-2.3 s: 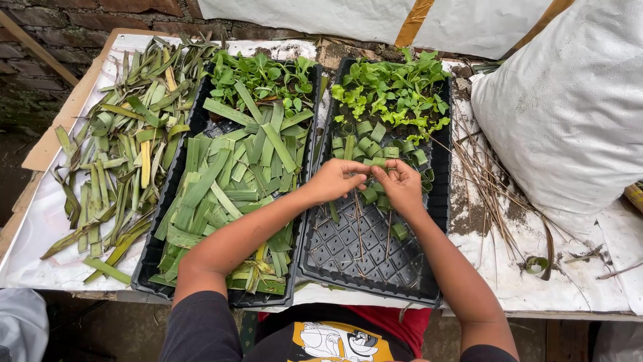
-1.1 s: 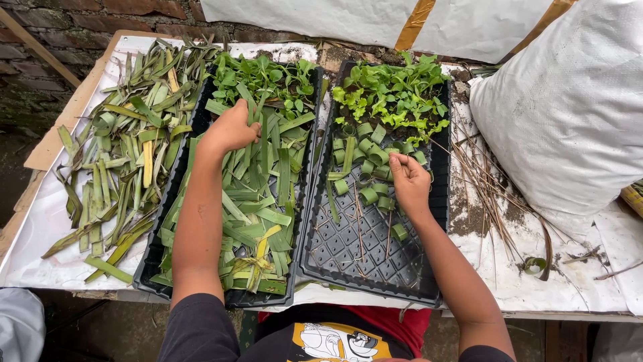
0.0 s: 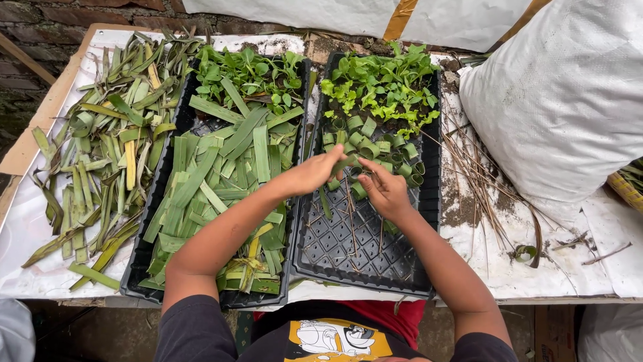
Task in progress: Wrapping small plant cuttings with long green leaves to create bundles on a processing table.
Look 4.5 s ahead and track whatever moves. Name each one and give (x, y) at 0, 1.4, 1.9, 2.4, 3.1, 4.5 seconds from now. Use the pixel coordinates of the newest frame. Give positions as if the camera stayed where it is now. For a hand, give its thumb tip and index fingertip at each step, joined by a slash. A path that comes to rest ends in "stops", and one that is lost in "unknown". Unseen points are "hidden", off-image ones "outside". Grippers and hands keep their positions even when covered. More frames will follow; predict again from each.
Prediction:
green leaf strip: (340, 165) (346, 159) (368, 186) (373, 164) (371, 171) (353, 168)
left hand: (341, 145)/(349, 170) (347, 143)/(349, 144) (372, 181)/(376, 187) (361, 171)/(371, 173) (362, 177)/(372, 181) (351, 158)/(361, 154)
right hand: (362, 177)/(361, 162) (353, 185)/(359, 167) (376, 164)/(367, 161) (386, 154)/(366, 163) (370, 168)/(371, 167) (353, 185)/(353, 183)

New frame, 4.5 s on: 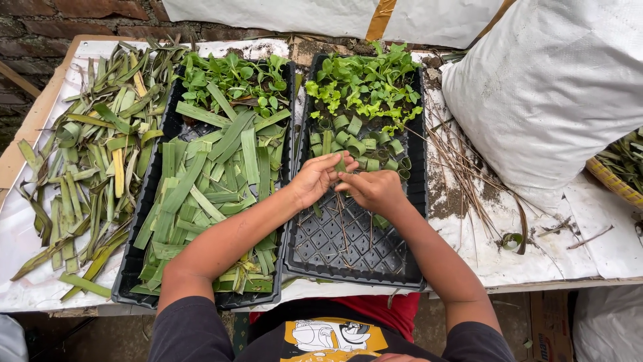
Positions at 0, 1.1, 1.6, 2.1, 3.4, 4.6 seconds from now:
green leaf strip: (341, 164) (347, 167) (353, 166) (351, 184) (351, 186) (352, 174)
thin wooden stick: hidden (376, 193) (380, 191) (371, 220) hidden hidden
left hand: (339, 156)/(350, 152) (344, 162)/(359, 160) (347, 171)/(365, 162) (344, 180)/(363, 183) (345, 168)/(351, 160) (349, 173)/(362, 168)
right hand: (342, 182)/(342, 180) (352, 171)/(354, 168) (357, 172)/(363, 171) (355, 193)/(357, 190) (351, 170)/(354, 169) (345, 186)/(352, 156)

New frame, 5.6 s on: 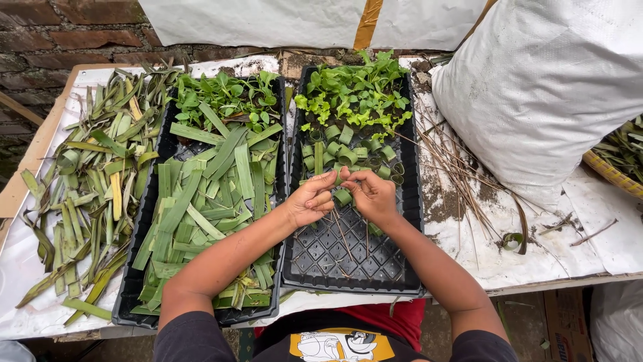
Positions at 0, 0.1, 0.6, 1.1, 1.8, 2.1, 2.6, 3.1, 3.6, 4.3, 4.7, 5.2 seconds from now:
green leaf strip: (339, 177) (339, 178) (339, 175) (336, 174) (340, 173) (343, 178) (347, 187) (345, 193) (357, 173) (358, 184) (357, 188) (357, 174)
left hand: (339, 170)/(343, 172) (340, 171)/(341, 174) (335, 172)/(341, 168) (336, 174)/(345, 170) (335, 176)/(345, 165) (340, 178)/(351, 171) (338, 190)/(356, 182) (336, 190)/(353, 188) (344, 188)/(351, 181) (347, 212)/(354, 217) (341, 192)/(353, 192) (360, 210)/(369, 209)
right hand: (344, 180)/(348, 180) (347, 181)/(351, 176) (346, 179)/(350, 179) (340, 185)/(344, 175) (347, 182)/(351, 183) (350, 177)/(356, 174) (352, 189)/(353, 193) (350, 193)/(354, 198) (352, 194)/(358, 196) (370, 173)/(368, 173) (366, 172)/(358, 192) (357, 181)/(357, 200)

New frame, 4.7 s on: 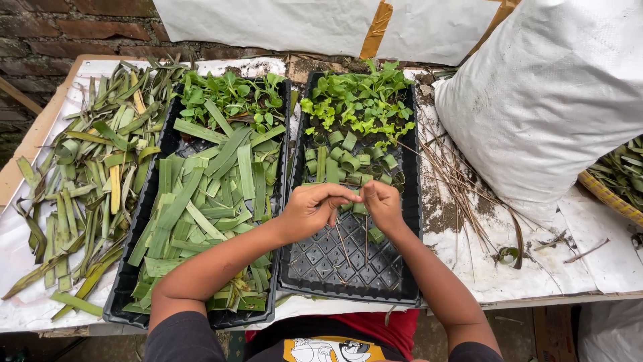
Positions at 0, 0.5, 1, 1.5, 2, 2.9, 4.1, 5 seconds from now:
green leaf strip: (360, 195) (360, 181) (348, 192) (344, 195) (340, 180) (346, 194) (351, 180) (347, 180)
left hand: (345, 198)/(357, 199) (362, 217)/(371, 216) (346, 190)/(351, 193) (344, 185)/(356, 188) (343, 184)/(353, 176) (332, 186)/(354, 189) (350, 190)/(350, 183) (343, 181)/(347, 180)
right hand: (368, 180)/(358, 200) (358, 189)/(357, 207) (352, 193)/(352, 188) (345, 205)/(338, 204) (347, 203)/(357, 198) (350, 205)/(353, 199) (353, 193)/(356, 191) (351, 189)/(357, 181)

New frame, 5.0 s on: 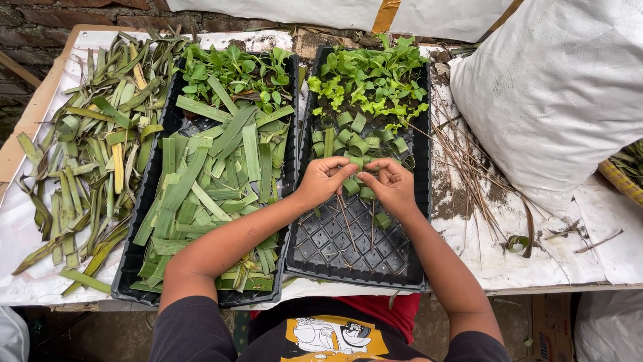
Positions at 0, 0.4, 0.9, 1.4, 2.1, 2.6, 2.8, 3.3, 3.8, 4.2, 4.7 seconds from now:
green leaf strip: (357, 164) (357, 171) (358, 168) (357, 167) (359, 177) (360, 175) (357, 179) (356, 171) (358, 166) (359, 167) (361, 172)
thin wooden stick: hidden hidden (385, 180) (379, 174) (382, 172) (379, 178) (377, 179) (371, 180) (379, 172) stops
left hand: (353, 165)/(357, 164) (353, 174)/(361, 173) (356, 173)/(359, 169) (360, 174)/(361, 166) (356, 171)/(354, 160) (358, 173)/(356, 160) (357, 171)/(356, 160) (354, 171)/(353, 159) (351, 170)/(351, 158) (352, 174)/(354, 161) (352, 178)/(360, 167)
right hand: (361, 173)/(367, 166) (364, 171)/(355, 162) (393, 164)/(376, 163) (367, 170)/(366, 164) (368, 170)/(373, 166) (365, 172)/(371, 175) (363, 173)/(366, 179) (361, 171)/(362, 175) (367, 169)/(368, 167) (367, 171)/(367, 170) (367, 174)/(369, 174)

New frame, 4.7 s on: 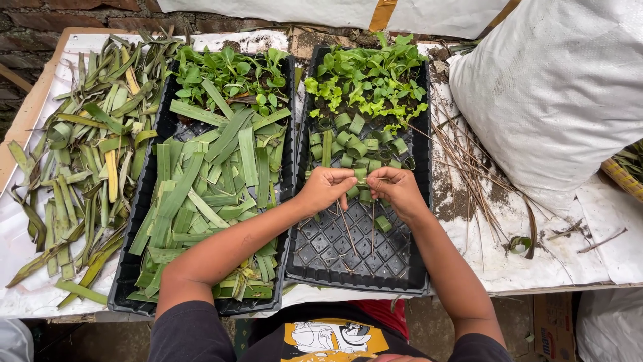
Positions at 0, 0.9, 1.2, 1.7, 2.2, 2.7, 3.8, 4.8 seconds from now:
right hand: (367, 177)/(369, 177) (366, 177)/(369, 179) (368, 178)/(369, 181) (366, 181)/(370, 183) (366, 176)/(367, 168) (364, 177)/(376, 177) (376, 171)/(373, 180) (369, 170)/(362, 161)

